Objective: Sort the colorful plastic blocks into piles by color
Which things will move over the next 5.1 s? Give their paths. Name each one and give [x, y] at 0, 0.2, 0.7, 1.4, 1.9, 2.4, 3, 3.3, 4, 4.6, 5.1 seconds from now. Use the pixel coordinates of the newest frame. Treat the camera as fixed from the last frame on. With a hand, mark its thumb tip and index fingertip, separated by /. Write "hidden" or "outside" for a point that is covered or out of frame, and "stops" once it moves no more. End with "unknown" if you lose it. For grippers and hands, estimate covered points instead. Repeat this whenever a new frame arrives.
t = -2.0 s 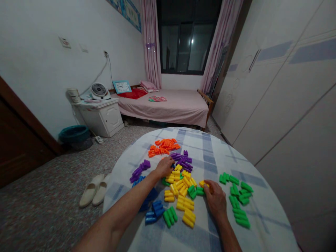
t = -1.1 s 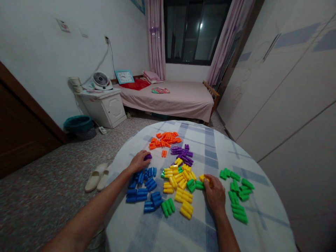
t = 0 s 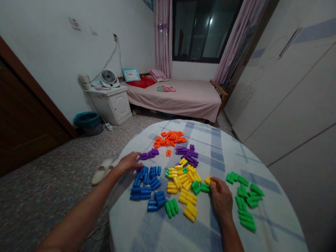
small orange block: [169, 153] [169, 153] [169, 153] [178, 139] hidden hidden hidden hidden hidden hidden hidden
handful of purple blocks: [181, 150] [181, 150] [181, 150] [181, 150] [186, 151] [150, 141] [146, 148] [146, 148] [146, 148] [146, 148] hidden
bunch of purple blocks: [192, 160] [192, 160] [192, 160] [192, 160] [192, 160] [192, 160] [192, 160] [194, 159] [196, 156] [190, 145] [151, 142]
left hand: [141, 165]/[141, 154] [140, 167]/[142, 156] [163, 152]/[166, 147] [178, 141]/[181, 136] [184, 154]/[186, 152] [151, 144]/[152, 139] [167, 147]/[169, 144] [196, 169]/[197, 149] [197, 158]/[197, 157] [191, 144]/[193, 142] [148, 137]/[149, 134]

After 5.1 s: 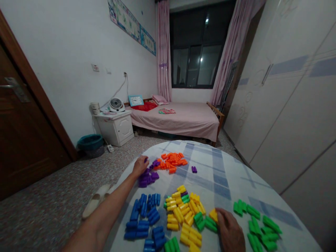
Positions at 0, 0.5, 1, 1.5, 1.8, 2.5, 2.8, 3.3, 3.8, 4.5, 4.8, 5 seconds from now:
small purple block: [194, 169] [194, 169] [194, 169] [194, 169] [194, 169] [194, 175] [188, 179] [188, 186] [189, 194] [139, 170] [139, 174] hidden
small yellow block: [182, 189] [182, 189] [182, 189] [182, 189] [182, 189] [182, 189] [182, 189] [188, 192] [183, 188] [177, 183] stops

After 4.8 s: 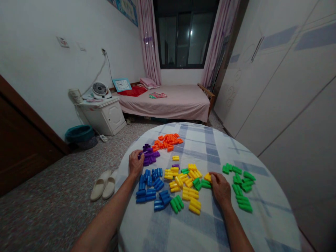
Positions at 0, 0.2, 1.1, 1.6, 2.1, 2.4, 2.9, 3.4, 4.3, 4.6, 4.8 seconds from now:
small purple block: [175, 166] [175, 166] [175, 166] [179, 167] [140, 149] [141, 153] hidden hidden hidden hidden hidden
pair of green blocks: [202, 184] [202, 184] [202, 184] [202, 184] [202, 184] [202, 184] [202, 184] [204, 187] [230, 202] stops
green three-tube block: [177, 204] [177, 204] [177, 204] [177, 204] [177, 204] [177, 204] [177, 204] [177, 204] [174, 202] [176, 203] [174, 173]
left hand: [143, 154]/[144, 152] [147, 150]/[148, 147] [167, 145]/[168, 139] [176, 171]/[177, 169] [143, 150]/[143, 148] [139, 154]/[141, 151] [136, 154]/[141, 153] stops
right hand: [213, 176]/[210, 175] [213, 176]/[210, 175] [213, 175]/[210, 175] [213, 176]/[210, 175] [213, 176]/[209, 175] [214, 175]/[211, 174] [211, 175]/[208, 169] [202, 190]/[203, 182] [174, 211]/[170, 197] [177, 206]/[175, 196] [171, 180]/[171, 172]

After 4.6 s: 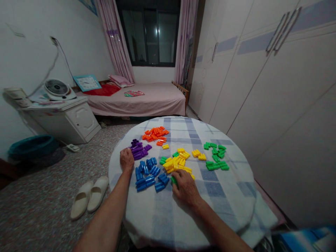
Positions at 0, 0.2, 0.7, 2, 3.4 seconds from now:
green three-tube block: [174, 180] [168, 157] hidden hidden hidden
small green block: [176, 155] [176, 155] [176, 155] [175, 154] [208, 146]
right hand: [175, 182]/[172, 175] [167, 162]/[165, 156] [161, 159]/[159, 155] [178, 154]/[176, 154] [208, 151]/[206, 150]

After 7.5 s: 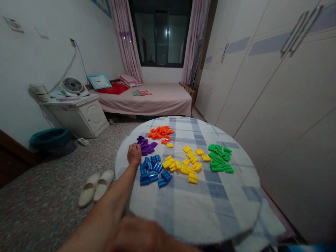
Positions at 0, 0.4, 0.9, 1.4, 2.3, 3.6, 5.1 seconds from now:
small yellow block: [170, 146] [168, 146] [174, 153] hidden hidden hidden hidden
handful of yellow blocks: [171, 164] [171, 164] [171, 164] [178, 162] [181, 161] [181, 161] [133, 146]
left hand: [138, 145]/[140, 147] [138, 145]/[140, 146] [138, 145]/[140, 147] [138, 146]/[140, 146] [162, 143]/[164, 143] [181, 165]/[183, 157] [136, 149]/[134, 149]
right hand: outside/[110, 250] [166, 153]/[165, 147] [172, 153]/[172, 152] [176, 159]/[175, 158] [224, 167]/[223, 163] [220, 167]/[219, 162] [218, 167]/[215, 162]

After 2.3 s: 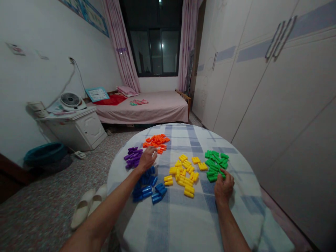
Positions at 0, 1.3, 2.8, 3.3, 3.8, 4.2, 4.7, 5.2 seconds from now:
handful of yellow blocks: [176, 172] [177, 171] [127, 158] [128, 154] [187, 203] [183, 214] stops
left hand: [156, 153]/[158, 152] [177, 176]/[178, 167] [129, 161]/[127, 161] [132, 158]/[130, 160] [182, 212]/[184, 207] [174, 192]/[177, 187] [160, 179]/[165, 177] [182, 180]/[184, 174]
right hand: [220, 175]/[220, 170] [217, 175]/[216, 169] [214, 175]/[212, 170] stops

